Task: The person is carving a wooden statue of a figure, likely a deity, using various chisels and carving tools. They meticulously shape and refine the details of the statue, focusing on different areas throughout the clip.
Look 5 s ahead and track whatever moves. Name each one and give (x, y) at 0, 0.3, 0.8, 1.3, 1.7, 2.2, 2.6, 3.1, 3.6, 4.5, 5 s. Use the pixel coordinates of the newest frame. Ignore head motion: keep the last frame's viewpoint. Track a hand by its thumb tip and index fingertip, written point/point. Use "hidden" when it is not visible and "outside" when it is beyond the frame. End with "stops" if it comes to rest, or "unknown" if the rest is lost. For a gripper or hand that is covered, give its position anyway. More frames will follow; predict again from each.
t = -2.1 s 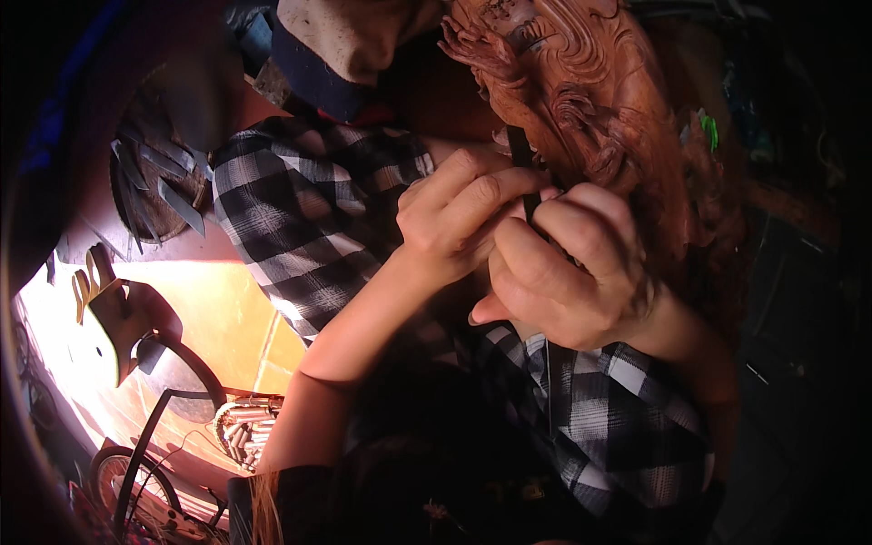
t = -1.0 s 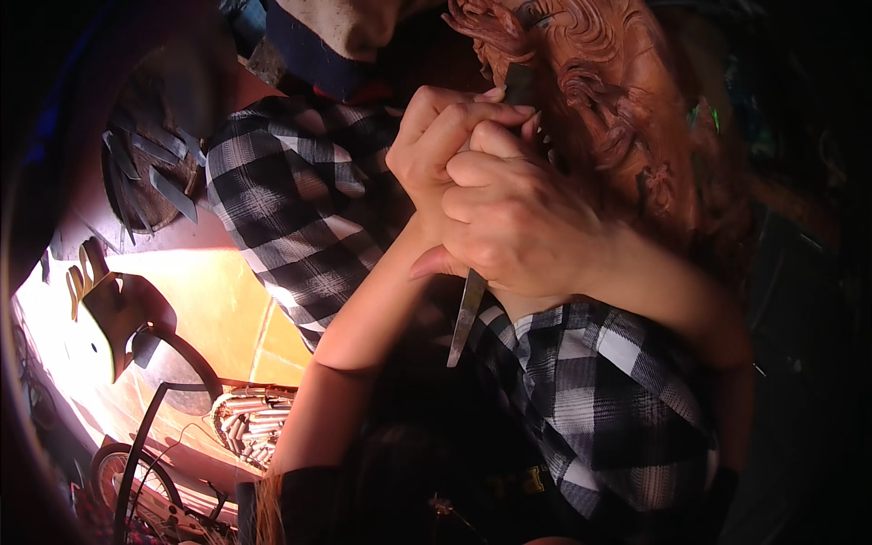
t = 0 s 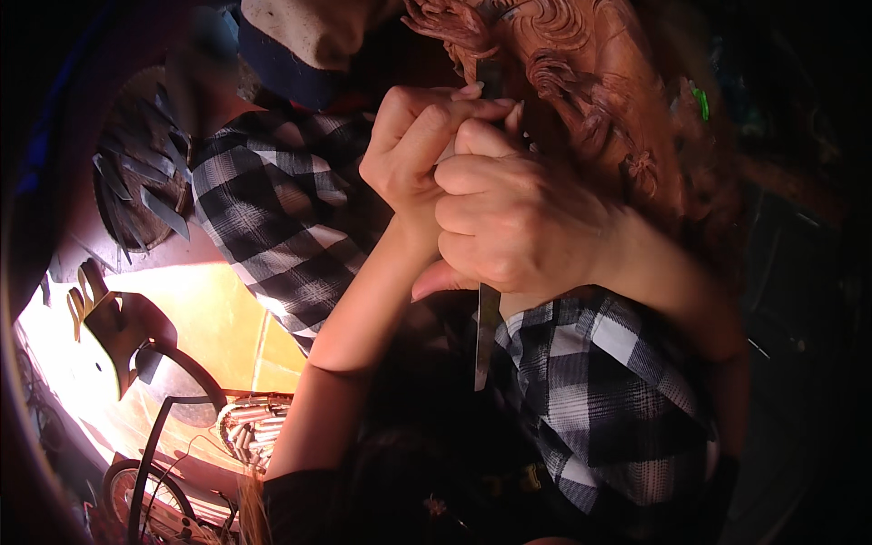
narrow steel scraper blade: (488, 232) (497, 231) (518, 231) (508, 228) (492, 248) (553, 216) (576, 199) (569, 205) (561, 221) (581, 194) (576, 203)
left hand: (513, 115)/(491, 101) (507, 122)/(496, 107) (503, 122)/(496, 99) (492, 119)/(483, 94) (488, 123)/(478, 98) (505, 146)/(493, 111) (513, 117)/(570, 112) (520, 135)/(564, 125) (513, 132)/(561, 123) (522, 127)/(575, 117) (514, 124)/(567, 118)
right hand: (437, 302)/(465, 257) (456, 302)/(494, 258) (475, 307)/(515, 253) (466, 307)/(512, 251) (442, 313)/(484, 256) (508, 204)/(523, 174) (551, 140)/(546, 115) (547, 145)/(535, 114) (537, 148)/(529, 114) (548, 144)/(530, 105) (541, 150)/(527, 114)

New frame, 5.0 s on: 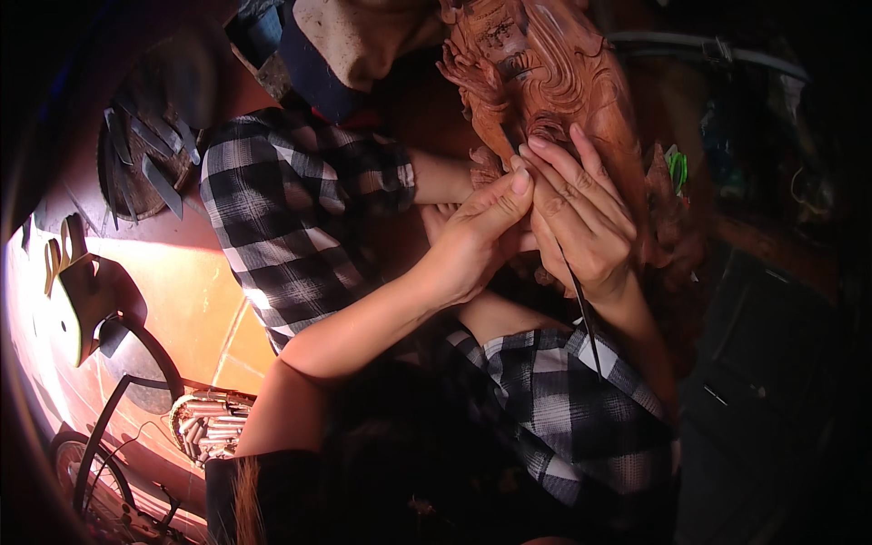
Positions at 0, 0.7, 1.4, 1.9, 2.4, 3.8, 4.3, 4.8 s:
left hand: (514, 166)/(559, 168) (505, 173)/(551, 168) (516, 163)/(560, 162) (520, 158)/(561, 166) (524, 158)/(557, 161) (521, 171)/(554, 178) (539, 195)/(561, 185) (528, 184)/(556, 180)

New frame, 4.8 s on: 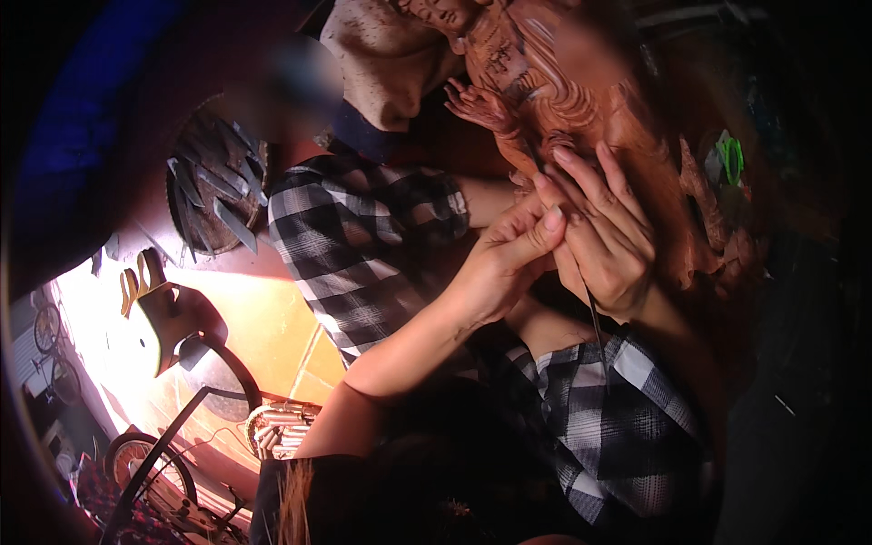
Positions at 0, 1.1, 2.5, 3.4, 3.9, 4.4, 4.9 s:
wide curved-tip steel scraper blade: hidden hidden (515, 306) (535, 272) (554, 273) (575, 272) (571, 251)
left hand: (553, 206)/(585, 196) (241, 210)/(229, 223) (534, 243)/(526, 220) (539, 236)/(544, 210) (549, 209)/(552, 182) (563, 257)/(560, 227) (519, 238)/(570, 216)
right hand: (560, 206)/(554, 176) (519, 277)/(497, 255) (473, 413)/(496, 366) (502, 383)/(538, 338) (521, 374)/(562, 323) (555, 280)/(559, 263) (553, 252)/(559, 232)

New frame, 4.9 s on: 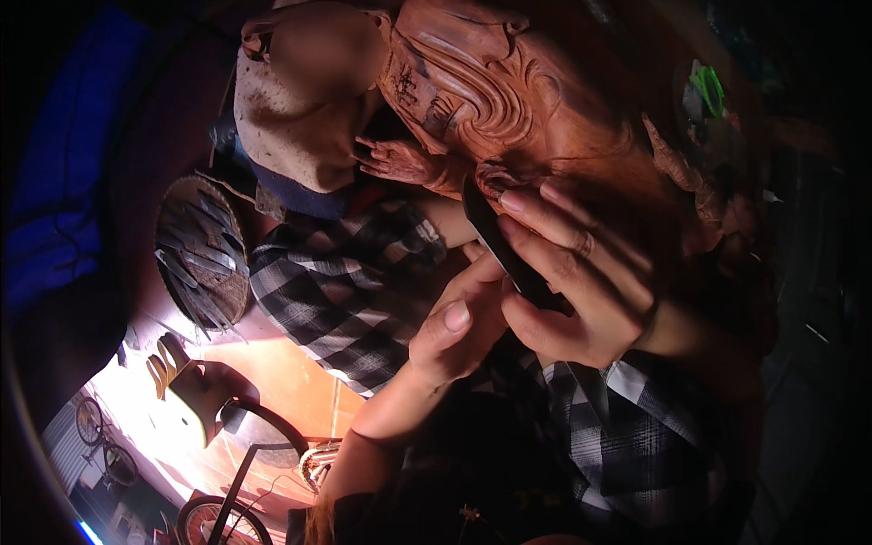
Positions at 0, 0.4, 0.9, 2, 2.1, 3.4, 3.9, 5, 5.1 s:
left hand: (467, 297)/(535, 232) (490, 241)/(530, 206) (488, 230)/(523, 201) (494, 250)/(543, 224) (493, 248)/(540, 221) (504, 236)/(545, 228) (491, 237)/(538, 219) (501, 228)/(547, 228) (499, 230)/(547, 226)
right hand: (514, 292)/(516, 269) (514, 283)/(520, 273) (519, 276)/(523, 270) (529, 291)/(533, 276) (527, 290)/(530, 274) (529, 287)/(534, 280) (523, 297)/(530, 287) (528, 291)/(529, 279) (525, 284)/(528, 275)

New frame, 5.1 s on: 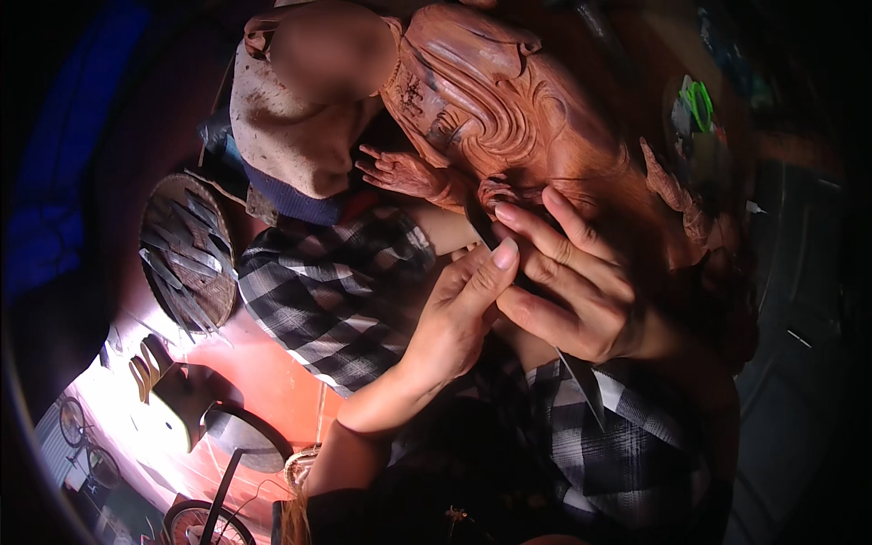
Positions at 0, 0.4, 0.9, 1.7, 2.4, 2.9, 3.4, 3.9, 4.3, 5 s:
wide curved-tip steel scraper blade: (531, 293) (541, 291) (530, 302) (502, 335) (510, 305) (505, 311) (492, 310) (479, 312) (476, 320) (472, 330)
left hand: (495, 245)/(539, 241) (497, 236)/(537, 238) (490, 246)/(526, 233) (438, 250)/(486, 272) (469, 258)/(516, 233) (467, 262)/(502, 234) (453, 252)/(506, 235) (446, 257)/(493, 223) (415, 261)/(486, 238) (437, 257)/(483, 224)
right hand: (519, 297)/(521, 288) (521, 298)/(524, 287) (514, 309)/(516, 293) (479, 429)/(500, 389) (498, 302)/(480, 285) (501, 336)/(503, 307) (492, 317)/(495, 299) (486, 314)/(488, 288) (474, 322)/(476, 297) (475, 322)/(479, 293)

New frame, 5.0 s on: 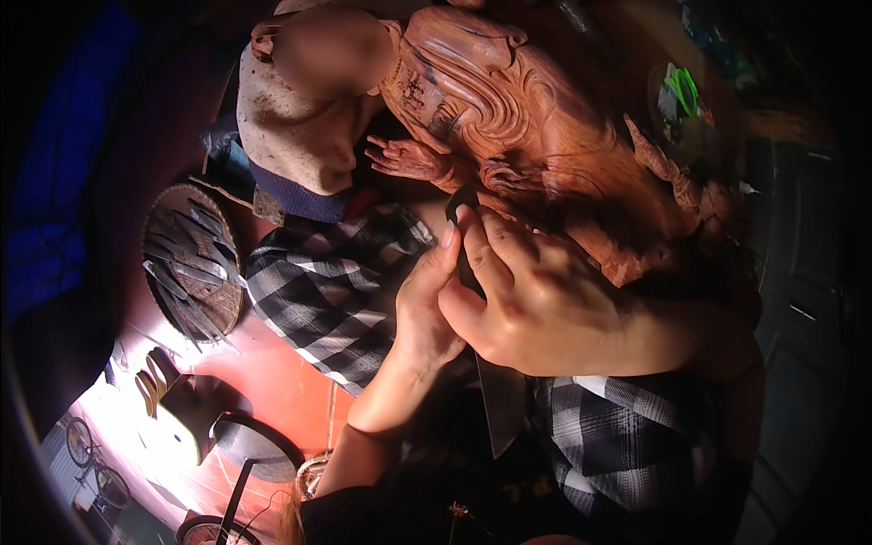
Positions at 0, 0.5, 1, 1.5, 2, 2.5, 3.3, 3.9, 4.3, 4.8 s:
wide curved-tip steel scraper blade: (480, 307) (466, 345) (445, 335) (455, 315) (453, 312) (451, 321) (468, 327) (498, 302) (503, 303) (544, 265)
left hand: (441, 237)/(483, 206) (436, 264)/(415, 240) (461, 233)/(438, 227) (473, 226)/(441, 238) (475, 222)/(446, 239) (465, 227)/(441, 240) (460, 232)/(449, 224) (477, 215)/(481, 187) (477, 227)/(476, 209) (510, 301)/(470, 263)
right hand: (482, 298)/(484, 268) (457, 324)/(443, 285) (440, 397)/(438, 377) (438, 352)/(435, 327) (445, 366)/(448, 348) (436, 380)/(448, 358) (454, 369)/(472, 355) (473, 362)/(492, 340) (487, 365)/(505, 345) (538, 298)/(519, 277)

